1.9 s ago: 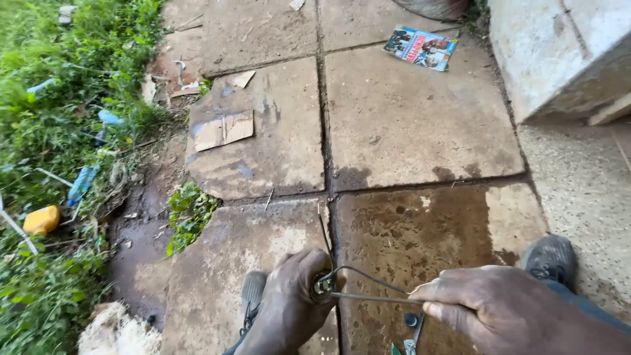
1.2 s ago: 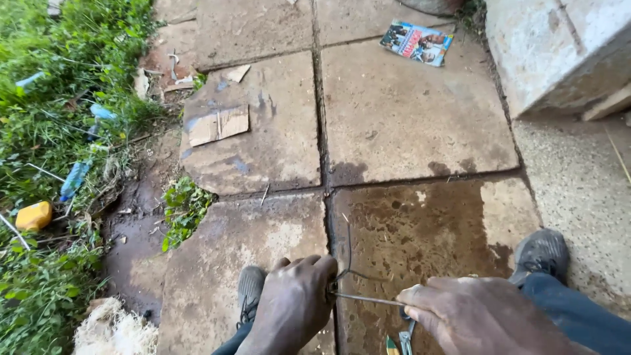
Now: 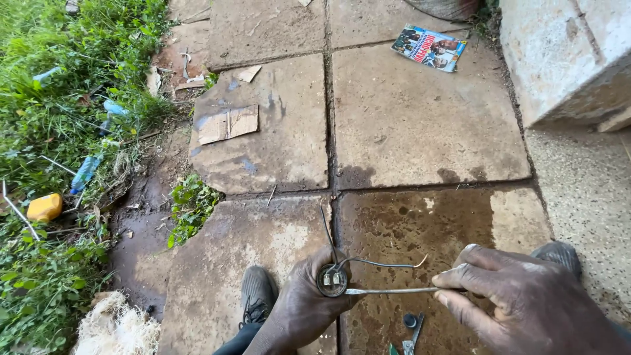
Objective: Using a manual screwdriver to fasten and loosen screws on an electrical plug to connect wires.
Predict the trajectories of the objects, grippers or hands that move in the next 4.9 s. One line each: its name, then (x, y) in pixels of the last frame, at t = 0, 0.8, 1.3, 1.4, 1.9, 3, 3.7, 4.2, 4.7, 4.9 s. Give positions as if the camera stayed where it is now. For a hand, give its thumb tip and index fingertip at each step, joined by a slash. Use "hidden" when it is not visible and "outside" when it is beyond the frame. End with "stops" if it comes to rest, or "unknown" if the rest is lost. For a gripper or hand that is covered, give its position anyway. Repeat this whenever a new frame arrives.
black cylindrical capacitor with wires: (332, 280) (341, 280) (349, 259) (356, 253) (348, 224) (373, 230) (365, 228) (367, 229) (372, 235) (362, 224)
yellow-handled screwdriver: (449, 289) (437, 317) (487, 263) (512, 256) (501, 219) (486, 233) (523, 230) (515, 233) (483, 180) (496, 222)
left hand: (366, 292)/(345, 283) (381, 288)/(359, 280) (385, 269)/(362, 263) (385, 264)/(361, 260) (368, 244)/(352, 233) (388, 235)/(373, 238) (379, 228)/(366, 232) (388, 229)/(372, 236) (401, 234)/(373, 238) (393, 223)/(369, 229)
right hand: (445, 294)/(439, 283) (453, 330)/(434, 308) (488, 295)/(462, 236) (482, 249)/(462, 221) (424, 247)/(450, 232) (398, 249)/(391, 235) (411, 238)/(419, 233) (412, 231)/(412, 226) (400, 224)/(400, 227) (398, 234)/(404, 235)

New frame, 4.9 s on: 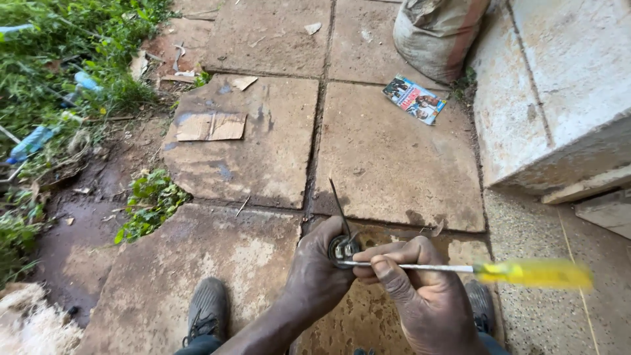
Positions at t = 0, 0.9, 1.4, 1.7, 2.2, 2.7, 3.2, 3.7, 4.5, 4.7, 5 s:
black cylindrical capacitor with wires: (343, 251) (351, 253) (363, 239) (385, 232) (369, 244) (370, 249) (351, 247) (346, 240) (360, 247) (362, 250) (363, 257)
yellow-handled screwdriver: (471, 269) (441, 232) (395, 216) (414, 202) (395, 210) (395, 219) (494, 216) (481, 250) (395, 227) (391, 229) (386, 230)
left hand: (372, 255)/(351, 258) (320, 213)/(356, 233) (330, 212)/(346, 208) (330, 225)/(330, 230) (353, 267)/(349, 254) (376, 271)/(384, 239) (357, 253)/(357, 232) (345, 250)/(352, 236) (362, 258)/(358, 241) (361, 269)/(360, 244) (357, 271)/(353, 249)
right hand: (379, 267)/(385, 269) (395, 254)/(374, 251) (377, 259)/(371, 234) (413, 242)/(405, 233) (401, 247)/(388, 237) (390, 249)/(383, 242) (432, 233)/(421, 235) (425, 247)/(399, 252) (373, 252)/(369, 241) (374, 254)/(372, 246) (375, 255)/(371, 245)

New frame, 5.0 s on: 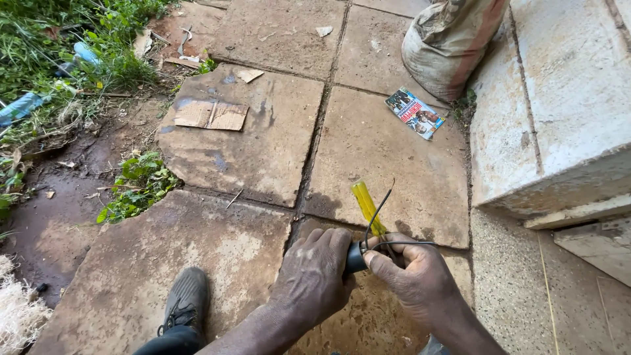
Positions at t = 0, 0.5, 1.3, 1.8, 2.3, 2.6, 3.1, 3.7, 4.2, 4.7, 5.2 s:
black cylindrical capacitor with wires: (355, 257) (356, 263) (345, 252) (346, 252) (344, 253) (344, 254) (346, 257) (342, 264) (345, 259) (348, 259) (334, 249)
yellow-handled screwdriver: (381, 234) (379, 235) (433, 223) (450, 218) (481, 235) (466, 237) (444, 248) (452, 228) (490, 234) (443, 262) (419, 288)
left hand: (348, 271)/(347, 248) (352, 280)/(351, 256) (354, 278)/(360, 257) (350, 282)/(358, 260) (341, 285)/(347, 264) (344, 285)/(346, 267) (337, 282)/(344, 269) (337, 286)/(349, 273) (341, 288)/(351, 269) (340, 285)/(352, 269) (347, 269)/(341, 259)
right hand: (367, 257)/(364, 247) (369, 266)/(369, 256) (434, 222)/(410, 226) (434, 225)/(416, 224) (445, 233)/(448, 228) (429, 237)/(435, 233) (408, 245)/(415, 242) (419, 232)/(415, 232) (456, 230)/(453, 229) (405, 259)/(409, 253) (385, 269)/(386, 271)

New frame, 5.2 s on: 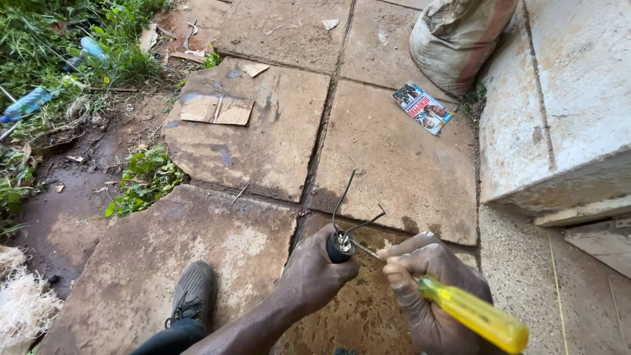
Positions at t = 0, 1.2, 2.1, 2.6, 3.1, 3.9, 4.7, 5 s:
yellow-handled screwdriver: (429, 288) (465, 270) (472, 253) (492, 232) (487, 254) (421, 290) (483, 242) (468, 258)
left hand: (354, 267)/(347, 257) (350, 268)/(348, 251) (351, 269)/(350, 251) (361, 278)/(362, 255) (352, 279)/(352, 264) (341, 274)/(341, 263) (348, 276)/(352, 260) (346, 276)/(348, 266)
right hand: (394, 267)/(395, 270) (430, 257)/(421, 257) (445, 243)/(429, 240) (483, 226)/(457, 233) (459, 245)/(439, 243) (394, 278)/(382, 271) (457, 237)/(433, 239) (435, 251)/(417, 249)

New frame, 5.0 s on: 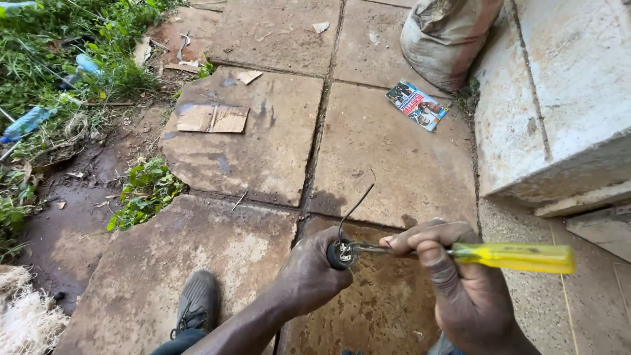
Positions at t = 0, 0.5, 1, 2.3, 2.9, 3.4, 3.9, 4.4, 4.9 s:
black cylindrical capacitor with wires: (341, 253) (329, 247) (333, 249) (323, 246) (328, 245) (331, 246) (327, 249) (319, 246) (328, 248)
yellow-handled screwdriver: (458, 252) (398, 308) (453, 252) (438, 252) (474, 241) (460, 259) (416, 283) (443, 238) (471, 237)
left hand: (344, 276)/(345, 265) (332, 267)/(336, 252) (337, 270)/(344, 252) (323, 264)/(332, 250) (331, 264)/(338, 253) (333, 261)/(333, 255) (327, 260)/(332, 244) (343, 252)/(325, 255) (355, 255)/(337, 246)
right hand: (426, 247)/(409, 246) (369, 291)/(359, 283) (409, 246)/(398, 243) (385, 257)/(382, 251) (410, 242)/(402, 239) (396, 253)/(394, 243) (367, 265)/(366, 250) (389, 242)/(384, 243) (414, 234)/(402, 236)

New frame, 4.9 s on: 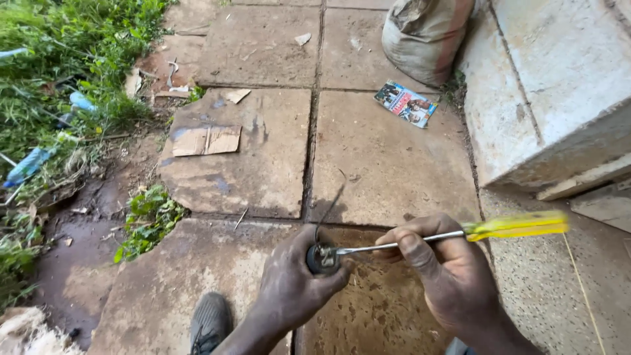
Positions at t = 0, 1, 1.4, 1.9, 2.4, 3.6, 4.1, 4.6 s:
black cylindrical capacitor with wires: (323, 258) (316, 248) (319, 249) (316, 246) (318, 249) (303, 236) (307, 248) (311, 256)
yellow-handled screwdriver: (458, 234) (425, 301) (416, 301) (416, 303) (414, 305) (427, 279) stops
left hand: (350, 262)/(332, 255) (341, 252)/(330, 250) (345, 256)/(328, 254) (346, 256)/(326, 253) (342, 262)/(327, 259) (331, 244)/(307, 229) (337, 247)/(320, 247) (344, 251)/(327, 250)
right hand: (403, 237)/(393, 239) (392, 290)/(365, 276) (382, 290)/(358, 277) (384, 288)/(361, 272) (382, 301)/(361, 279) (415, 286)/(388, 272) (419, 294)/(398, 281) (425, 284)/(406, 279)

